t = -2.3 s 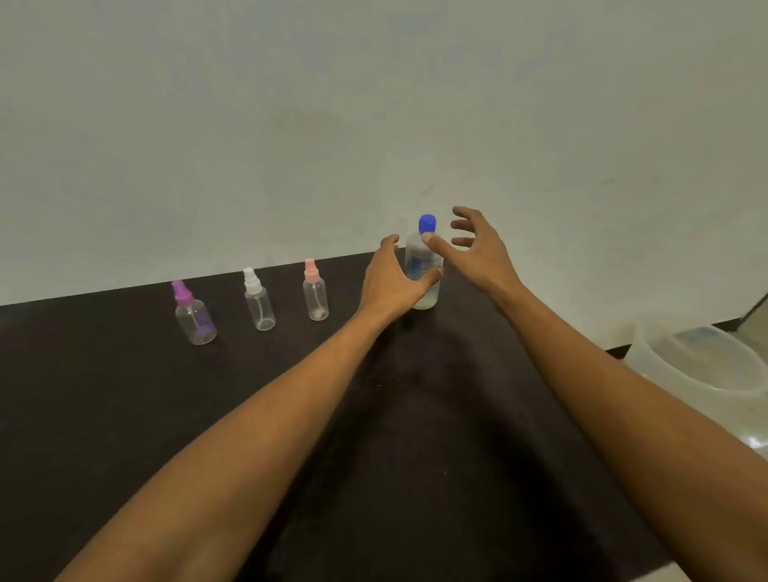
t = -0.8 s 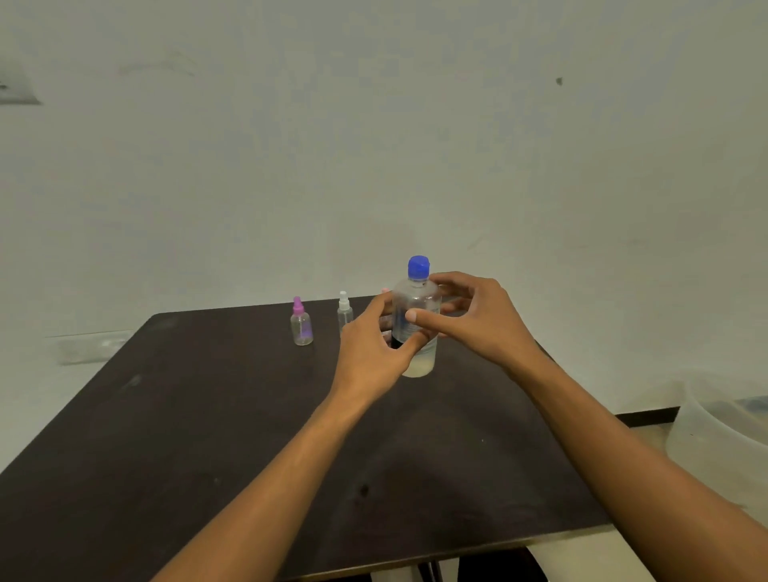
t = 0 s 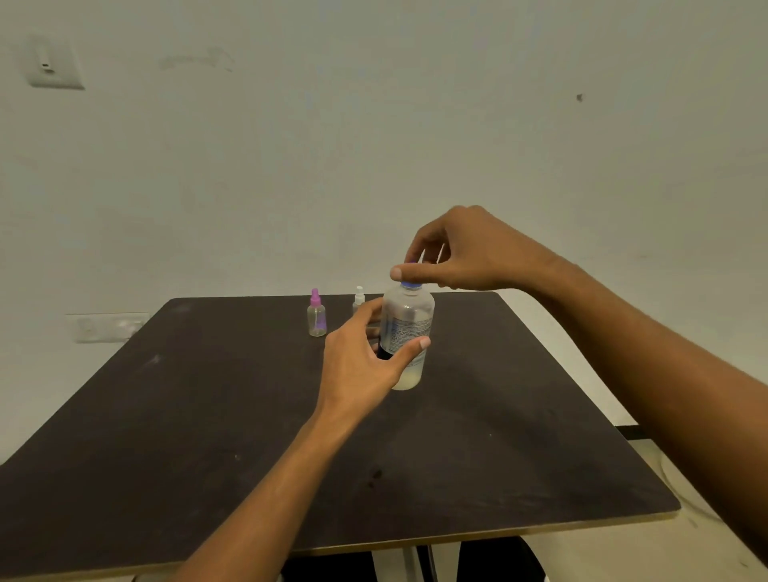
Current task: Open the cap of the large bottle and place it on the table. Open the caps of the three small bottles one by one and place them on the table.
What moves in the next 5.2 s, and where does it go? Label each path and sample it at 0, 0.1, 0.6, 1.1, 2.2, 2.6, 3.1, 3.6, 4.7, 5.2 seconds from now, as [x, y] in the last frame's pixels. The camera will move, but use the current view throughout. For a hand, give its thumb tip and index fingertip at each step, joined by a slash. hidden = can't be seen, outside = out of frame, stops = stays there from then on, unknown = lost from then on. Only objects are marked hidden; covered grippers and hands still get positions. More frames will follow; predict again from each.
large clear bottle with blue label: [407, 336] [407, 337] [408, 336] [410, 336] [415, 342] [417, 344] [413, 342] [433, 342] [485, 342] [485, 341]
blue screw cap: [412, 277] [411, 279] [414, 277] [416, 279] [421, 287] [425, 286] [453, 266] [495, 288] [516, 349] [515, 352]
left hand: [426, 339]/[388, 298] [426, 339]/[388, 298] [427, 337]/[390, 297] [428, 337]/[391, 297] [433, 345]/[397, 304] [435, 346]/[400, 305] [433, 349]/[401, 308] [454, 350]/[424, 315] [502, 350]/[474, 323] [499, 357]/[465, 317]
right hand: [392, 267]/[410, 266] [394, 271]/[407, 268] [392, 268]/[397, 265] [392, 269]/[391, 261] [395, 282]/[406, 279] [423, 298]/[407, 292] [453, 275]/[451, 259] [498, 297]/[501, 281] [511, 355]/[516, 338] [512, 351]/[520, 334]

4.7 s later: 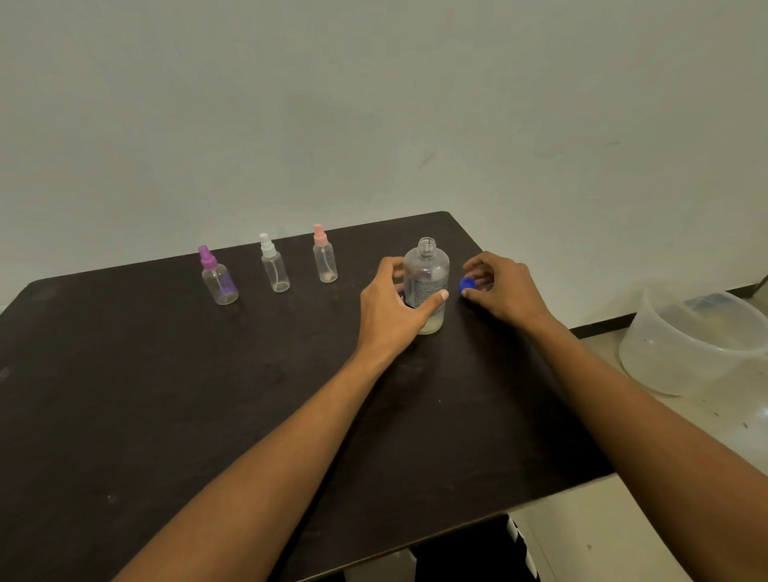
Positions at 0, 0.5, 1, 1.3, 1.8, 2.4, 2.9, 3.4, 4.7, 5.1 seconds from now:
small clear bottle with pink tint: [325, 263] [325, 263] [325, 263] [325, 263] [325, 263] [316, 259] [295, 295] [270, 362] [255, 372] [251, 374]
pink spray cap with tube: [319, 234] [319, 234] [319, 234] [319, 234] [319, 234] [318, 232] [298, 253] [271, 315] [253, 306] [273, 279]
left hand: [447, 295]/[411, 264] [442, 306]/[398, 258] [301, 284]/[257, 238] [298, 293]/[258, 253] [333, 261]/[297, 241] [329, 255]/[314, 249] [315, 296]/[291, 275] [295, 357]/[267, 324] [273, 373]/[247, 340] [271, 375]/[245, 346]
right hand: [463, 292]/[468, 270] [464, 288]/[472, 264] [424, 197]/[428, 171] [352, 239]/[355, 214] [308, 229]/[324, 214] [313, 231]/[321, 231] [288, 267]/[307, 266] [276, 325]/[268, 325] [250, 321]/[229, 322] [268, 291]/[239, 284]

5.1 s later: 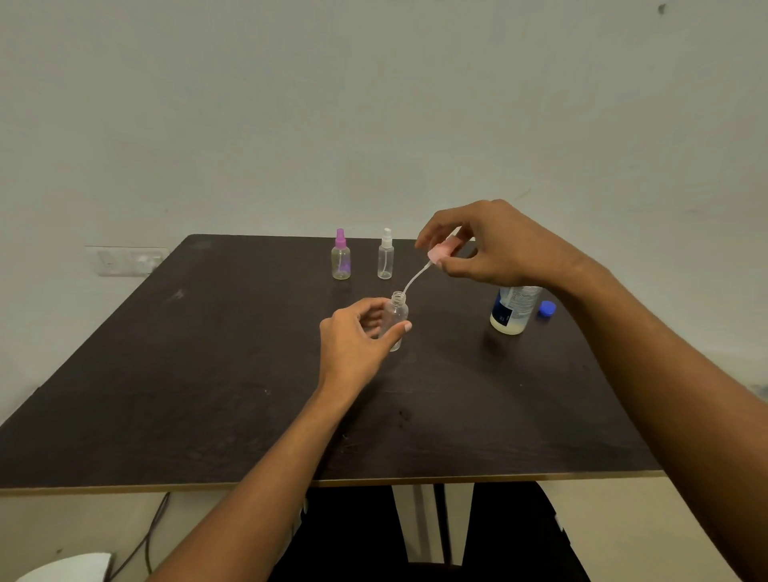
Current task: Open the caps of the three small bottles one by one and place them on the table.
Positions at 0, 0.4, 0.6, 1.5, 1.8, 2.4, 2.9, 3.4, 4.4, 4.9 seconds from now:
pink spray cap with tube: [444, 250] [473, 264] [467, 289] [436, 337] [436, 337] [435, 332] [437, 340] stops
small slim clear bottle: [385, 262] [385, 262] [385, 262] [385, 262] [385, 262] [385, 262] [385, 262] [385, 262] [379, 230] [347, 298]
white spray cap with tube: [386, 238] [386, 238] [386, 238] [386, 238] [386, 238] [386, 238] [386, 238] [386, 238] [386, 206] [351, 258]
left hand: [411, 324]/[390, 300] [408, 322]/[388, 302] [410, 320]/[393, 300] [419, 320]/[400, 303] [419, 328]/[400, 306] [418, 329]/[391, 297] [373, 316]/[363, 280] [388, 261]/[370, 239] [386, 229]/[377, 220] [357, 290]/[344, 265]
right hand: [440, 257]/[422, 248] [462, 266]/[452, 258] [457, 287]/[451, 280] [426, 341]/[434, 330] [424, 341]/[434, 330] [428, 324]/[439, 316] [447, 282]/[448, 274] [402, 241]/[409, 234] [372, 212]/[390, 212] [347, 274]/[344, 263]

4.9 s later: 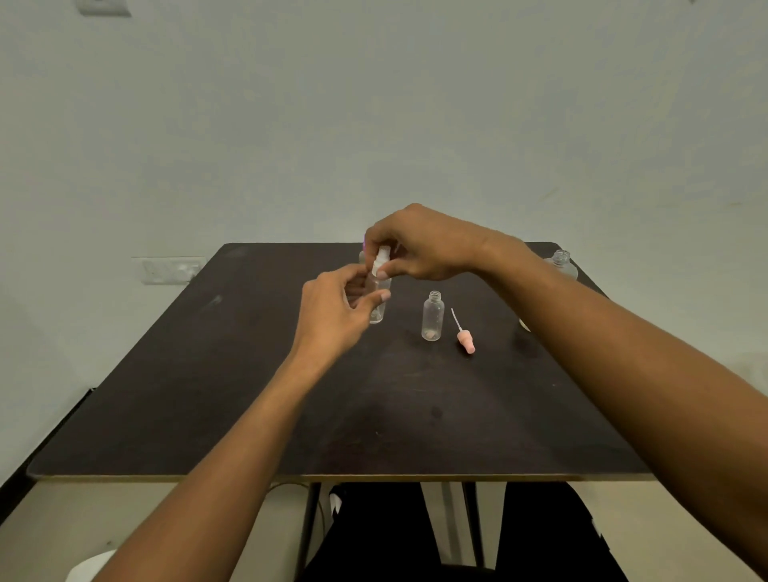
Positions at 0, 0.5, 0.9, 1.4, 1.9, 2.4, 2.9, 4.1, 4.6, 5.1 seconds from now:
small slim clear bottle: [378, 299] [373, 306] [371, 306] [367, 305] [358, 308] [343, 312] [356, 315] [370, 318] stops
white spray cap with tube: [382, 260] [377, 270] [377, 266] [369, 263] [359, 266] [380, 234] [398, 309] [390, 343] stops
left hand: [388, 291]/[374, 267] [383, 300]/[368, 277] [381, 299]/[365, 277] [376, 297]/[358, 273] [368, 301]/[350, 278] [354, 313]/[337, 292] [367, 317]/[353, 299] [376, 332]/[364, 311] [354, 319]/[335, 287] [354, 305]/[340, 278]
right hand: [378, 275]/[375, 265] [375, 281]/[374, 280] [362, 278]/[373, 275] [363, 278]/[365, 273] [351, 279]/[352, 273] [371, 249]/[359, 241] [392, 314]/[390, 304] [378, 343]/[389, 335] [410, 311]/[416, 296] [429, 304]/[432, 286]

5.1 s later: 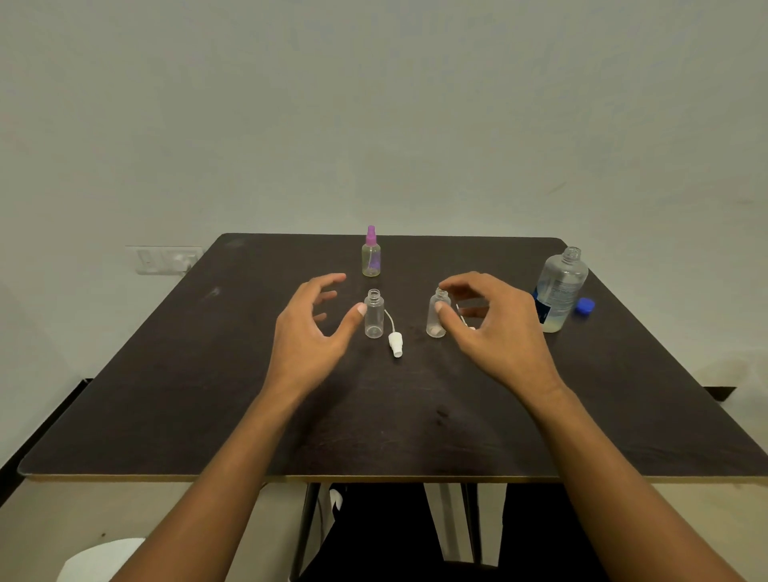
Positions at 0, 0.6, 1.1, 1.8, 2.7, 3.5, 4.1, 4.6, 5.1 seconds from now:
small bottle with purple label: [371, 259] [371, 259] [371, 259] [365, 234] [353, 311] [349, 310] [323, 324] [304, 334] [313, 317]
purple spray cap with tube: [371, 235] [371, 235] [370, 235] [367, 202] [353, 266] [356, 256] [370, 243] [393, 297] [345, 335]
left hand: [361, 301]/[345, 273] [378, 262]/[358, 244] [381, 266]/[364, 251] [375, 238]/[354, 222] [370, 316]/[345, 284] [367, 315]/[337, 279] [339, 339]/[314, 305] [319, 348]/[297, 317] [325, 331]/[307, 308]
right hand: [439, 301]/[442, 283] [402, 236]/[404, 226] [368, 242]/[371, 228] [363, 210]/[361, 204] [362, 278]/[335, 277] [326, 279]/[343, 276] [362, 256]/[344, 261] [371, 294]/[372, 289] [338, 346]/[346, 344]

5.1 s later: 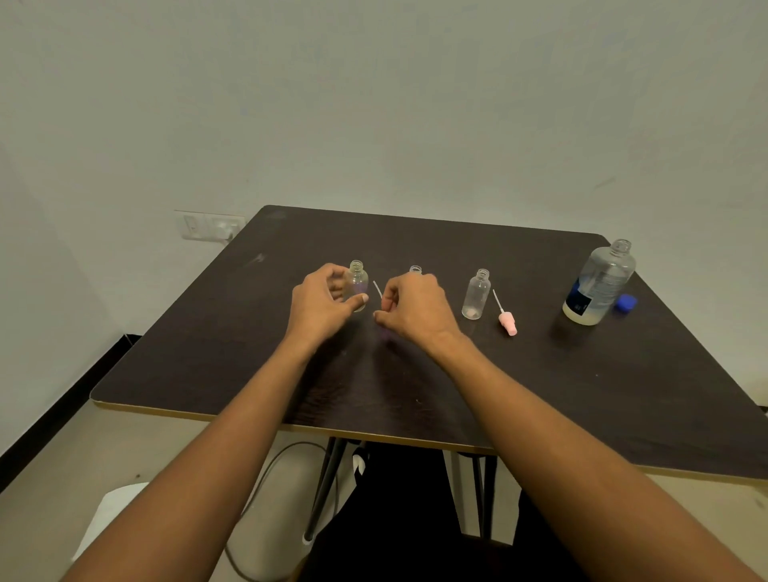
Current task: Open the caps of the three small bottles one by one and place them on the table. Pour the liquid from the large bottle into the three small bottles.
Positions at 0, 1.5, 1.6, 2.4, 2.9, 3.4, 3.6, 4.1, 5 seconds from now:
large clear bottle with blue label: [599, 283] [599, 283] [599, 283] [599, 283] [599, 283] [599, 283] [599, 283] [752, 245] outside
small clear bottle with pink tint: [476, 295] [476, 295] [476, 295] [476, 295] [476, 295] [476, 295] [477, 293] [479, 293] [517, 255]
purple spray cap with tube: [385, 307] [365, 320] stops
left hand: [368, 301]/[352, 277] [363, 304]/[347, 276] [362, 305]/[347, 277] [455, 291]/[436, 244] [513, 309]/[488, 265] [502, 300]/[476, 270] [491, 300]/[471, 276] [489, 300]/[474, 279] [529, 261]/[516, 237]
right hand: [379, 316]/[388, 314] [367, 310]/[380, 310] [368, 310]/[381, 308] [528, 291]/[534, 269] [619, 315]/[630, 294] [607, 294]/[641, 273] [594, 288]/[628, 264] [589, 286]/[615, 267] [615, 241]/[650, 215]

